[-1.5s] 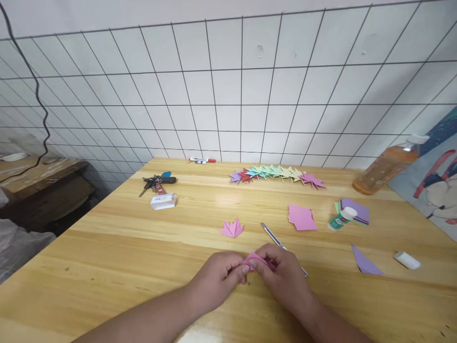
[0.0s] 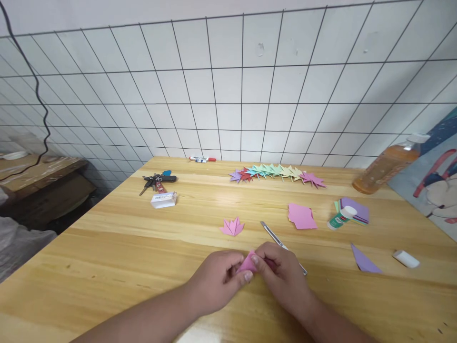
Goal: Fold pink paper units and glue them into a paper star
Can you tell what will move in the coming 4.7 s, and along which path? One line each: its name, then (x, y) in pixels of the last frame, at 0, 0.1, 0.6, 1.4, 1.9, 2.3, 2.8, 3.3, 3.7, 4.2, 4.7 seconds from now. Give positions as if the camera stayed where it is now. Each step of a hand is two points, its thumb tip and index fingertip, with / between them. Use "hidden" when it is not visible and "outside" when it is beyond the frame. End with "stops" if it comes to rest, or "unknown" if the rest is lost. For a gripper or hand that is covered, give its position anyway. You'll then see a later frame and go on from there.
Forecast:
pink folded paper piece: (248, 263) (249, 262) (250, 262) (251, 251) (250, 250) (248, 247) (266, 238) (253, 253) (250, 250) (249, 249) (245, 241)
silver utility knife: (283, 247) (283, 247) (283, 247) (283, 247) (283, 247) (283, 247) (283, 247) (283, 247) (283, 247) (283, 247) (284, 232)
left hand: (250, 272)/(241, 283) (250, 272)/(242, 283) (248, 267)/(242, 286) (246, 257)/(244, 275) (243, 256)/(240, 274) (242, 252)/(240, 267) (243, 255)/(243, 267) (248, 262)/(243, 276) (246, 261)/(243, 277) (246, 258)/(238, 277) (242, 252)/(236, 264)
right hand: (253, 256)/(252, 271) (253, 257)/(252, 272) (254, 255)/(253, 270) (246, 265)/(245, 262) (259, 250)/(264, 258) (253, 259)/(253, 247) (264, 244)/(267, 250) (251, 261)/(253, 268) (254, 257)/(257, 264) (266, 245)/(264, 264) (280, 240)/(273, 230)

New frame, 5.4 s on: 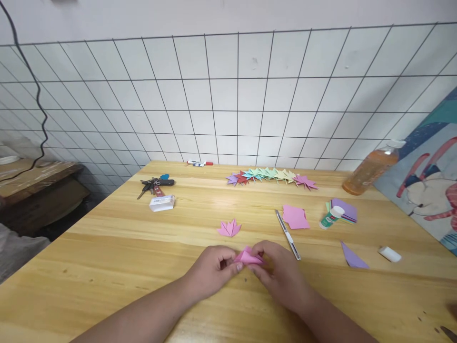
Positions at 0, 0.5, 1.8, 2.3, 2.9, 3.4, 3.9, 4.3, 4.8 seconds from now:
pink folded paper piece: (247, 257) (246, 256) (244, 255) (246, 247) (249, 244) (249, 244) (248, 252) stops
left hand: (242, 264)/(230, 276) (244, 265)/(238, 273) (243, 260)/(243, 265) (244, 261)/(243, 271) (243, 259)/(243, 270) (243, 256)/(241, 266) (244, 261)/(237, 270) (244, 258)/(239, 274) (243, 258)/(240, 269)
right hand: (254, 264)/(253, 261) (259, 263)/(255, 261) (247, 266)/(242, 264) (251, 255)/(249, 259) (254, 252)/(251, 256) (246, 256)/(245, 245) (245, 255)/(245, 256) (245, 254)/(243, 256) (245, 257)/(246, 260)

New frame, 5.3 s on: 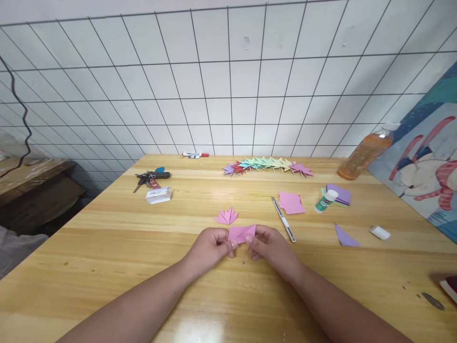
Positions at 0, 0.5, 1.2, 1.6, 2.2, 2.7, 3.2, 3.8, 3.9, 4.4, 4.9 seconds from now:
pink folded paper piece: (242, 234) (247, 232) (253, 225) (249, 229) (246, 238) (244, 228) (245, 229) (248, 227) (248, 227) (251, 226) (247, 230)
left hand: (239, 243)/(234, 255) (237, 237)/(236, 250) (235, 233)/(234, 241) (239, 238)/(238, 244) (240, 246)/(237, 253) (243, 241)/(243, 251) (245, 247)/(243, 256) (245, 244)/(244, 253) (245, 244)/(242, 252) (239, 246)/(244, 248) (245, 244)/(242, 252)
right hand: (245, 237)/(242, 239) (246, 233)/(249, 237) (252, 226)/(255, 233) (249, 229)/(251, 236) (244, 246)/(246, 247) (244, 239)/(246, 241) (244, 238)/(247, 241) (245, 236)/(246, 234) (245, 236)/(245, 234) (247, 233)/(246, 230) (243, 238)/(242, 236)

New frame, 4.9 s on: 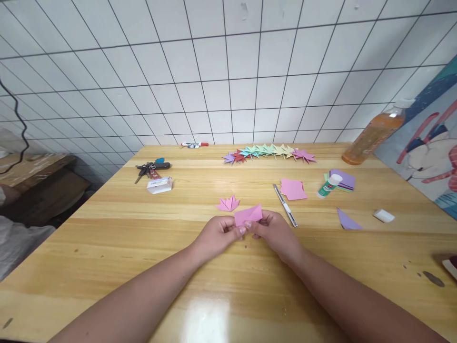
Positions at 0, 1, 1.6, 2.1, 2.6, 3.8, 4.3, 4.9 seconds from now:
pink folded paper piece: (248, 216) (252, 223) (251, 225) (248, 235) stops
left hand: (247, 229)/(243, 237) (240, 228)/(239, 237) (242, 229)/(241, 240) (238, 229)/(241, 237) (236, 221)/(240, 236) (241, 229)/(241, 237) (241, 232)/(242, 239) (237, 229)/(235, 236)
right hand: (244, 224)/(243, 222) (248, 230)/(249, 229) (246, 230)/(244, 226) (249, 228)/(239, 229) (251, 230)/(237, 231) (247, 228)/(245, 235) (248, 229)/(245, 234) (255, 226)/(254, 233)

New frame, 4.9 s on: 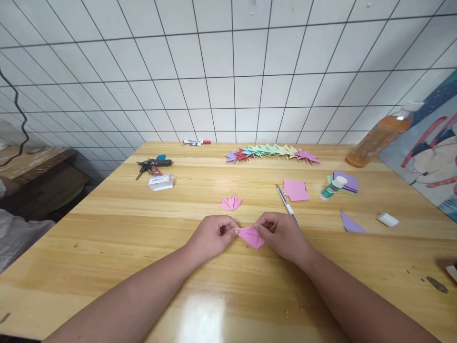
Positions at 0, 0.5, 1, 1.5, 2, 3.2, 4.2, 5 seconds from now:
pink folded paper piece: (252, 236) (245, 238) (248, 241) (245, 243) (245, 241) (250, 239) (246, 229) (242, 218)
left hand: (240, 229)/(237, 236) (249, 232)/(246, 245) (251, 236)/(244, 252) (250, 237)/(242, 252) (250, 236)/(243, 251) (249, 240)/(239, 252) (246, 227)/(242, 240) (244, 224)/(245, 232)
right hand: (257, 226)/(257, 233) (249, 227)/(244, 217) (249, 225)/(249, 229) (248, 225)/(243, 227) (248, 225)/(243, 225) (254, 219)/(256, 226) (251, 229)/(248, 224) (249, 228)/(244, 229)

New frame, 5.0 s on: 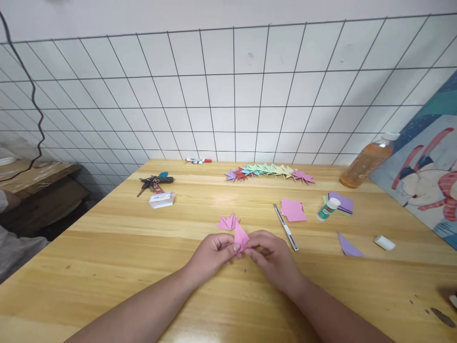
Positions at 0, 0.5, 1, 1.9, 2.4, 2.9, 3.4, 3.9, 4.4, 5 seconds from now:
pink folded paper piece: (241, 238) (242, 241) (242, 240) (241, 244) (242, 240) (245, 248) stops
left hand: (243, 245)/(243, 254) (247, 253)/(245, 259) (243, 251)/(242, 257) (245, 255)/(241, 266) (244, 249)/(242, 258) (244, 256)/(239, 271) (244, 253)/(243, 256) (240, 245)/(236, 259) (241, 247)/(238, 259) (240, 246)/(241, 254)
right hand: (247, 250)/(242, 250) (248, 247)/(246, 239) (244, 249)/(248, 251) (248, 247)/(253, 254) (248, 244)/(255, 251) (246, 252)/(252, 258) (246, 251)/(252, 258) (245, 248)/(253, 255) (246, 248)/(251, 255) (248, 257)/(247, 257)

